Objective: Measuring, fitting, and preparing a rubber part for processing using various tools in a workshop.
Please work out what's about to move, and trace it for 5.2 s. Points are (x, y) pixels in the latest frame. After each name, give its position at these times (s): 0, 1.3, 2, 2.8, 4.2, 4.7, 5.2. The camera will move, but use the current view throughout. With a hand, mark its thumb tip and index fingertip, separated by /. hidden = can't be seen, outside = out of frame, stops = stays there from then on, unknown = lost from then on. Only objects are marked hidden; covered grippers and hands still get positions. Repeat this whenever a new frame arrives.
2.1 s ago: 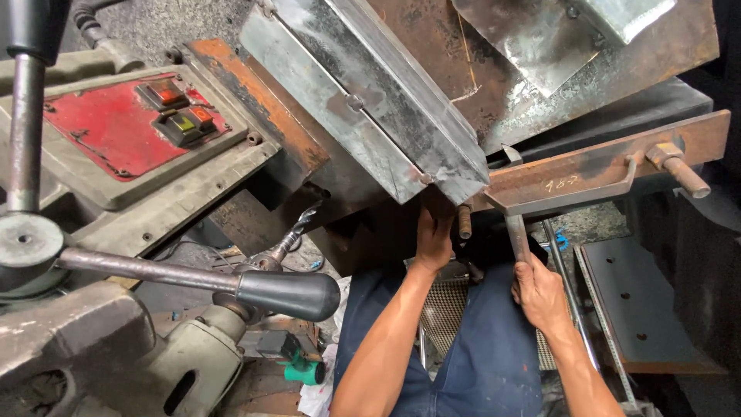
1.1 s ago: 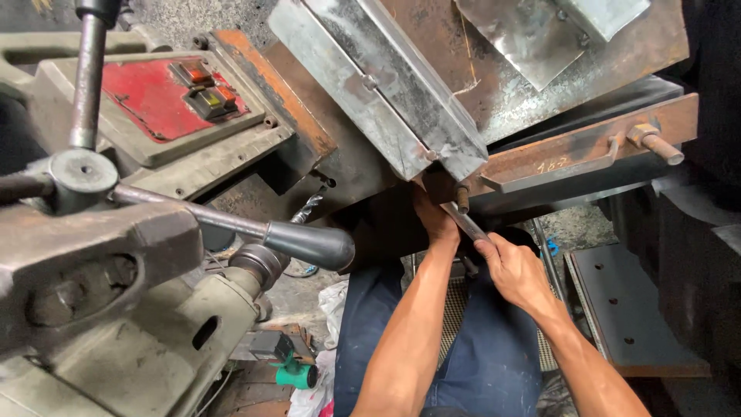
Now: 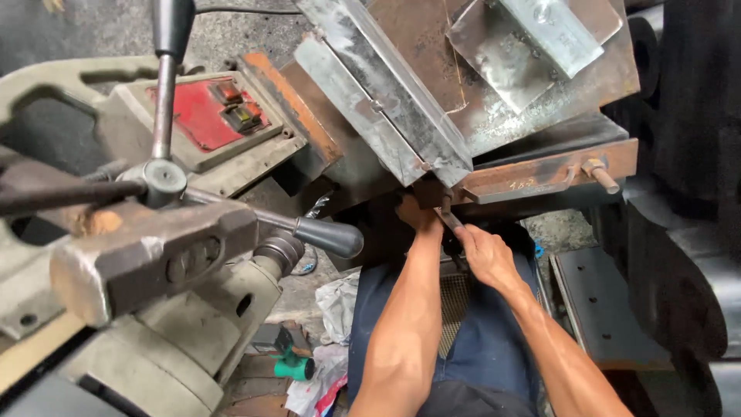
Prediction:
steel combination wrench: (455, 227) (506, 249) (520, 209) (526, 209) (548, 166) (539, 168) (491, 198)
rusty steel jig plate with handle and pins: (538, 176) (516, 189) (505, 193) (502, 199) (516, 177) (513, 178) (522, 172)
left hand: (374, 185)/(385, 192) (339, 221)/(341, 229) (489, 245)/(505, 237) (490, 228)/(519, 220) (551, 177)/(580, 204) (548, 182)/(572, 206) (490, 210)/(504, 235)
right hand: (461, 228)/(464, 241) (536, 284)/(543, 293) (532, 227)/(528, 261) (541, 227)/(532, 262) (666, 115)/(639, 123) (660, 108)/(637, 114) (655, 103)/(634, 116)

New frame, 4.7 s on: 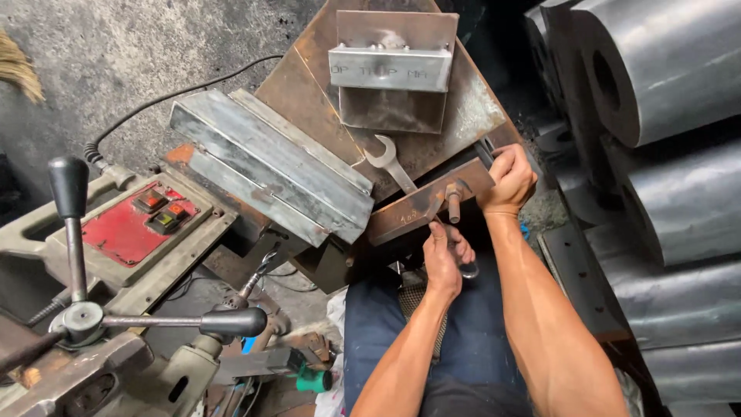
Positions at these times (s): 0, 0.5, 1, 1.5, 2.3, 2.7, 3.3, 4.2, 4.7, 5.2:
steel combination wrench: (425, 208) (402, 232) (396, 243) (451, 216) (394, 252) (407, 288) (415, 303) (326, 292) (339, 269) (339, 269)
rusty steel jig plate with handle and pins: (426, 204) (434, 197) (447, 218) (440, 200) (441, 205) (442, 215) (422, 221) stops
left hand: (432, 221)/(459, 236) (399, 245)/(418, 263) (391, 263)/(402, 287) (448, 234)/(468, 259) (393, 272)/(409, 291) (411, 310)/(418, 329) (395, 333)/(390, 335) (344, 309)/(344, 312) (368, 322)/(368, 321) (459, 265)/(440, 246)
right hand: (507, 149)/(496, 151) (501, 146)/(494, 153) (502, 137)/(496, 143) (496, 153)/(497, 163) (482, 163)/(498, 170) (489, 158)/(500, 173) (533, 218)/(529, 212) (430, 303)/(432, 300) (433, 297)/(435, 296) unknown

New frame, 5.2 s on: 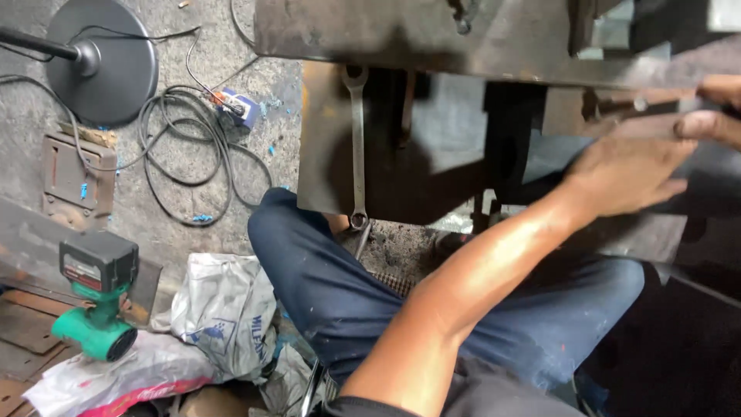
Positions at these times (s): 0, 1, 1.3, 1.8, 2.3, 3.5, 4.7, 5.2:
rusty steel jig plate with handle and pins: (648, 110) (648, 110) (668, 119) (688, 116) outside outside outside outside
left hand: (672, 186)/(666, 145) (552, 148)/(542, 145) (548, 107)/(539, 119) (594, 61)/(591, 74) outside outside outside outside

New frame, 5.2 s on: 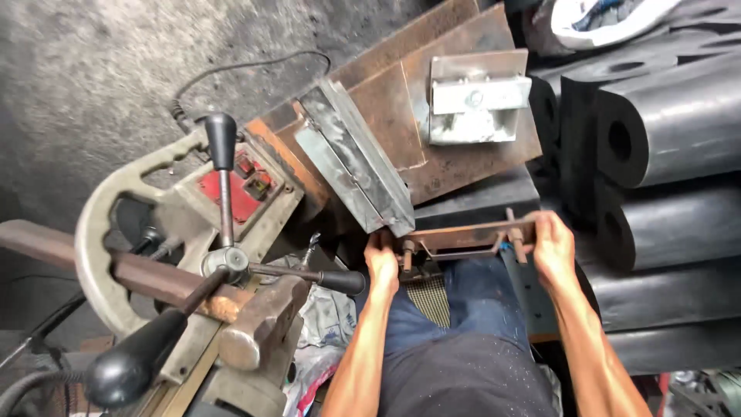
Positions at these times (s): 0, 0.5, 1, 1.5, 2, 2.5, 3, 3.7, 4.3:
rusty steel jig plate with handle and pins: (463, 240) (442, 236) (430, 229) (425, 223) (425, 220) (430, 208) (430, 220) (421, 238) (417, 237)
left hand: (384, 226)/(390, 222) (373, 238)/(376, 238) (358, 232)/(368, 235) (354, 230)/(365, 234) (355, 224)/(364, 230) (355, 220)/(364, 225) (350, 233)/(359, 238) (346, 257)/(352, 260) (345, 262)/(355, 263)
right hand: (540, 209)/(526, 217) (514, 199)/(503, 204) (494, 189)/(486, 194) (487, 188)/(481, 191) (486, 179)/(480, 183) (484, 177)/(478, 181) (489, 184)/(486, 185) (481, 209)/(480, 211) (489, 213)/(487, 211)

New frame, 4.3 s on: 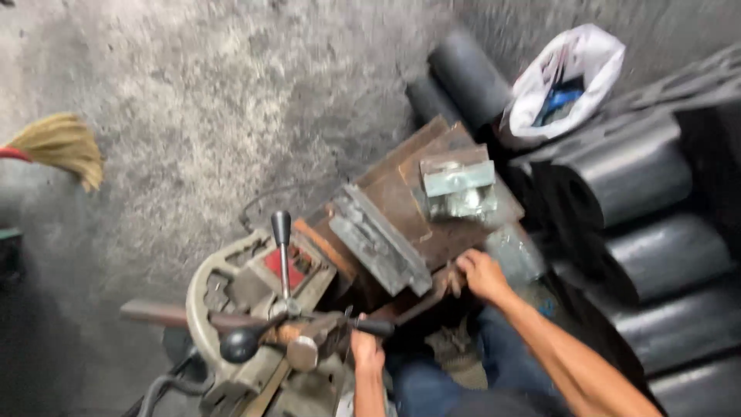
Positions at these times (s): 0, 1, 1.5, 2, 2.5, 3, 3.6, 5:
rusty steel jig plate with handle and pins: (415, 301) (414, 310) (425, 339) (500, 379) (491, 407) (554, 400) (550, 349) hidden
left hand: (363, 332)/(371, 332) (364, 325)/(367, 321) (370, 339)/(381, 339) outside outside outside (408, 361)/(408, 354) (406, 304)/(391, 295)
right hand: (460, 273)/(460, 272) (457, 273)/(458, 268) (474, 303)/(469, 300) (559, 320)/(547, 310) outside/(503, 407) outside (547, 356)/(546, 351) (462, 275)/(464, 264)

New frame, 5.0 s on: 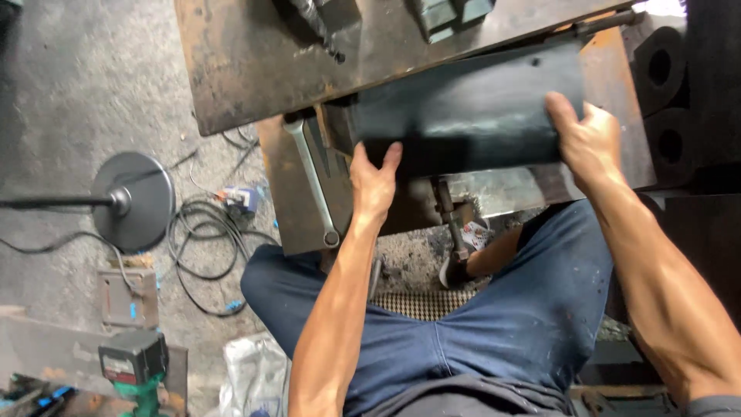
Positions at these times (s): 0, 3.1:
black D-shaped rubber fender: (469, 116) (540, 194)
green cordless drill: (135, 376) (317, 233)
left hand: (398, 137)/(372, 130) (329, 220)/(330, 227)
right hand: (554, 94)/(553, 103) (670, 144)/(630, 150)

